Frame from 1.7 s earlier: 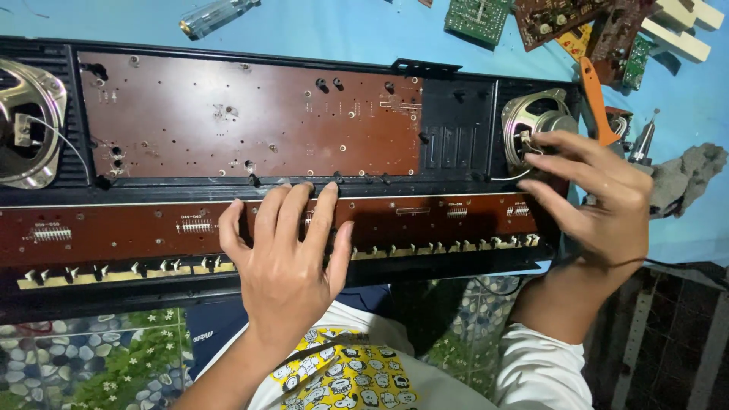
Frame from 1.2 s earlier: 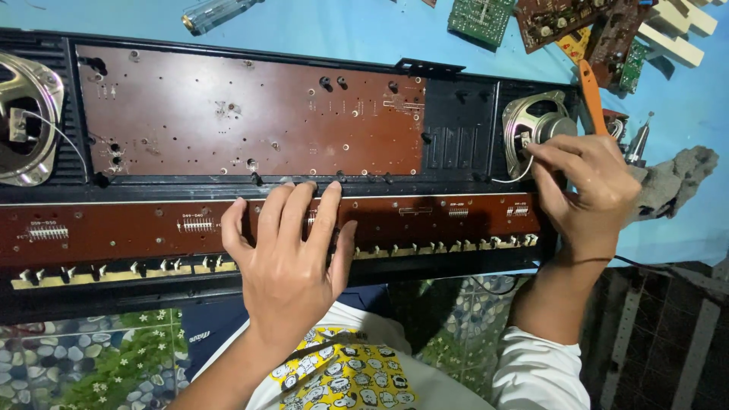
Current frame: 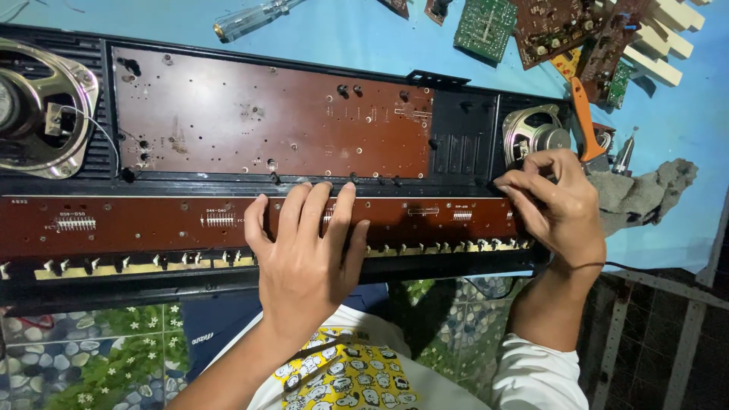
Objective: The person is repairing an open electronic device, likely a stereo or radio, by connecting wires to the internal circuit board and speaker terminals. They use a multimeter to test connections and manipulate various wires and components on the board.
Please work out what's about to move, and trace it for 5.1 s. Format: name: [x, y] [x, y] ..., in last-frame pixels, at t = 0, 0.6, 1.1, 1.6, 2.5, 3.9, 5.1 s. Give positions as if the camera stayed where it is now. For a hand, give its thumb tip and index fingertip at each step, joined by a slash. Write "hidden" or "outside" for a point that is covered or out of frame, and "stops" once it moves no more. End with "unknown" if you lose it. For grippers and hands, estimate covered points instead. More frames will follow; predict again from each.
left hand: [359, 222]/[348, 183] [355, 244]/[340, 199] [181, 322]/[166, 307] outside outside outside outside
right hand: [510, 188]/[504, 177] [511, 194]/[507, 175] [409, 283]/[390, 253] [91, 229]/[53, 149] outside outside outside

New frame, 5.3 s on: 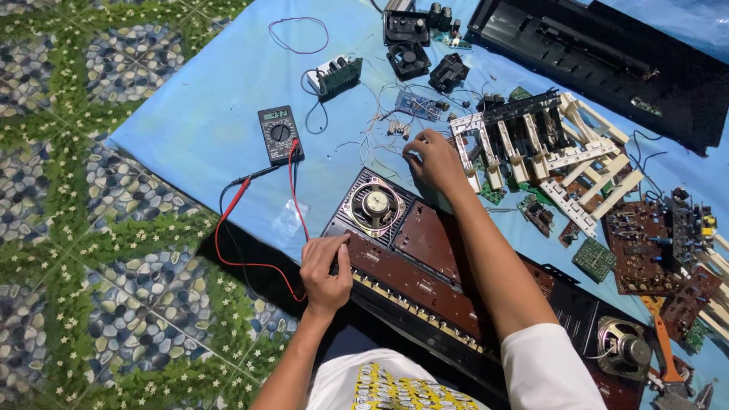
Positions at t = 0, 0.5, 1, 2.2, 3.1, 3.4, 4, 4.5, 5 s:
short white wire: hidden hidden [434, 143] [497, 293] [524, 336] [525, 350] [527, 348] [507, 331] [487, 331]
left hand: [340, 241]/[351, 232] [336, 244]/[347, 233] [337, 248]/[346, 239] [492, 303]/[493, 282] [511, 340]/[518, 329] [504, 349]/[511, 342] [499, 335]/[508, 329] [472, 323]/[478, 299] [488, 314]/[493, 319]
right hand: [411, 160]/[406, 153] [410, 144]/[407, 142] [440, 142]/[437, 134] [516, 293]/[530, 288] [532, 353]/[548, 354] [537, 368]/[551, 363] [549, 380]/[564, 377] [535, 353]/[557, 352] [486, 354]/[499, 334]

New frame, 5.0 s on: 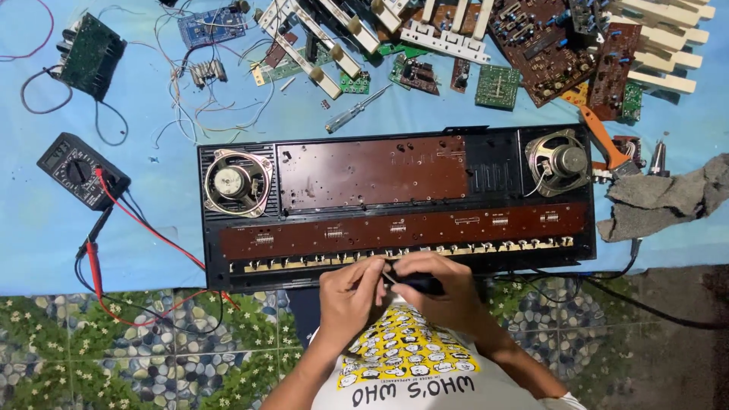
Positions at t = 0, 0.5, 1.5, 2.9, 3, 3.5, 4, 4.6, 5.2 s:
short white wire: [388, 277] [406, 275] [440, 210] [420, 235] [422, 238] [416, 225] [449, 224] [465, 205] [451, 204]
left hand: [380, 264]/[390, 261] [415, 297]/[404, 316] [398, 252]/[395, 233] [403, 241]/[395, 215] [400, 237]/[401, 227] [402, 245]/[406, 234] [417, 253]/[422, 239] [397, 228]/[394, 206] [405, 240]/[413, 221]
right hand: [399, 293]/[402, 272] [413, 289]/[405, 283] [441, 219]/[440, 217] [438, 221]/[435, 222] [440, 221]/[435, 223] [452, 227]/[454, 209] [432, 246]/[423, 241] [436, 223]/[437, 222] [424, 219]/[426, 219]

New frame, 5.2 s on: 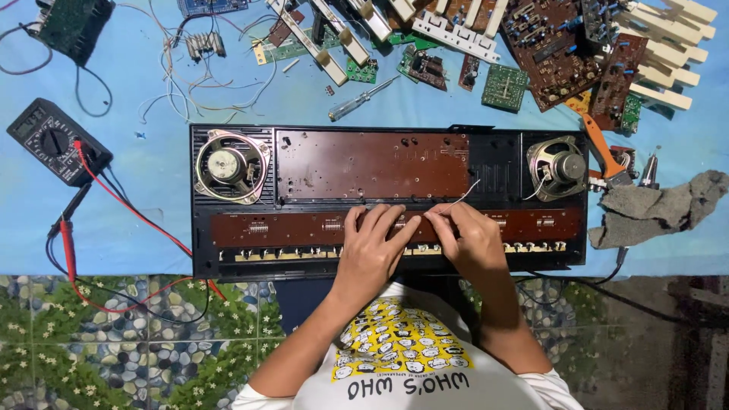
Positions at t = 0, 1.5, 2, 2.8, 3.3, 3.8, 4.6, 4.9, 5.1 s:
short white wire: [457, 202] [395, 196] [397, 202] [419, 189] stops
right hand: [429, 215]/[430, 215] [401, 191]/[392, 189] [402, 197]/[387, 196] [414, 174]/[406, 168] [417, 168]/[413, 164] [412, 163]/[407, 162] stops

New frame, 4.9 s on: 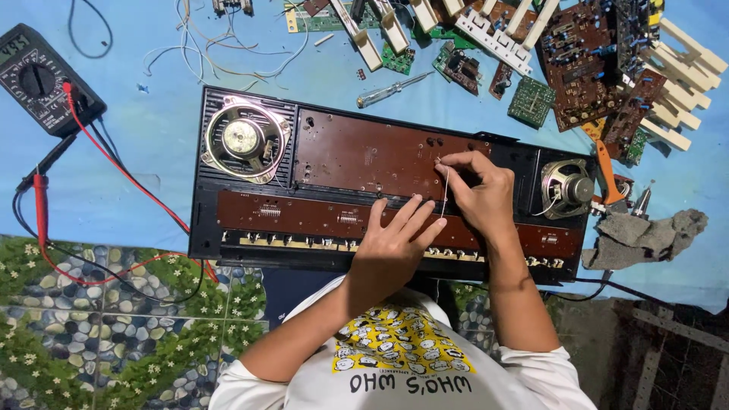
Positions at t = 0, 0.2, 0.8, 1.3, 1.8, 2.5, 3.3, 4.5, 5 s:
right hand: [441, 168]/[442, 162] [439, 168]/[439, 167] [439, 167]/[436, 162] [438, 166]/[437, 164] [436, 171]/[432, 165] [438, 165]/[437, 162] [440, 164]/[435, 163] [443, 162]/[436, 159] [456, 196]/[449, 177]

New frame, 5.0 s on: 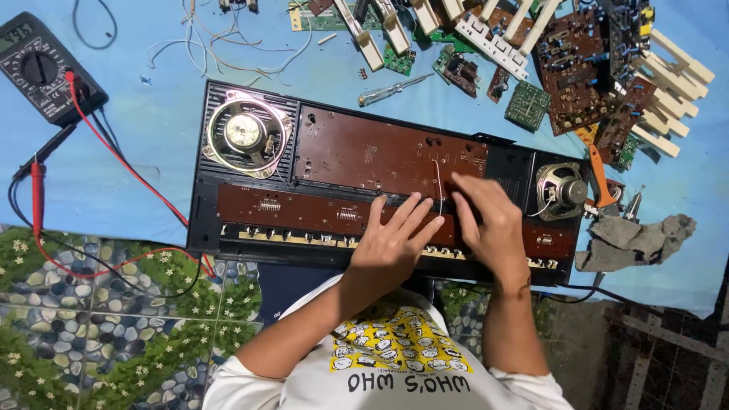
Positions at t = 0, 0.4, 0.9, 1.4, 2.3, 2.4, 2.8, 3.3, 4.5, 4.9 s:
longer white wire: [284, 66] [284, 66] [284, 66] [284, 66] [284, 66] [284, 66] [284, 66] [257, 85] [379, 214] [462, 258]
left hand: [425, 234]/[439, 217] [427, 229]/[427, 216] [429, 227]/[434, 210] [430, 229]/[432, 211] [428, 235]/[429, 215] [426, 243]/[430, 225] [379, 243]/[381, 231] [376, 265]/[376, 254] [371, 263]/[340, 236] [425, 277]/[424, 274]
right hand: [458, 194]/[451, 176] [449, 204]/[446, 196] [438, 205]/[440, 206] [441, 210]/[442, 211] [443, 219]/[442, 205] [448, 214]/[451, 197] [351, 176]/[344, 147] [261, 98]/[257, 86] [425, 178]/[422, 168] [511, 227]/[502, 219]

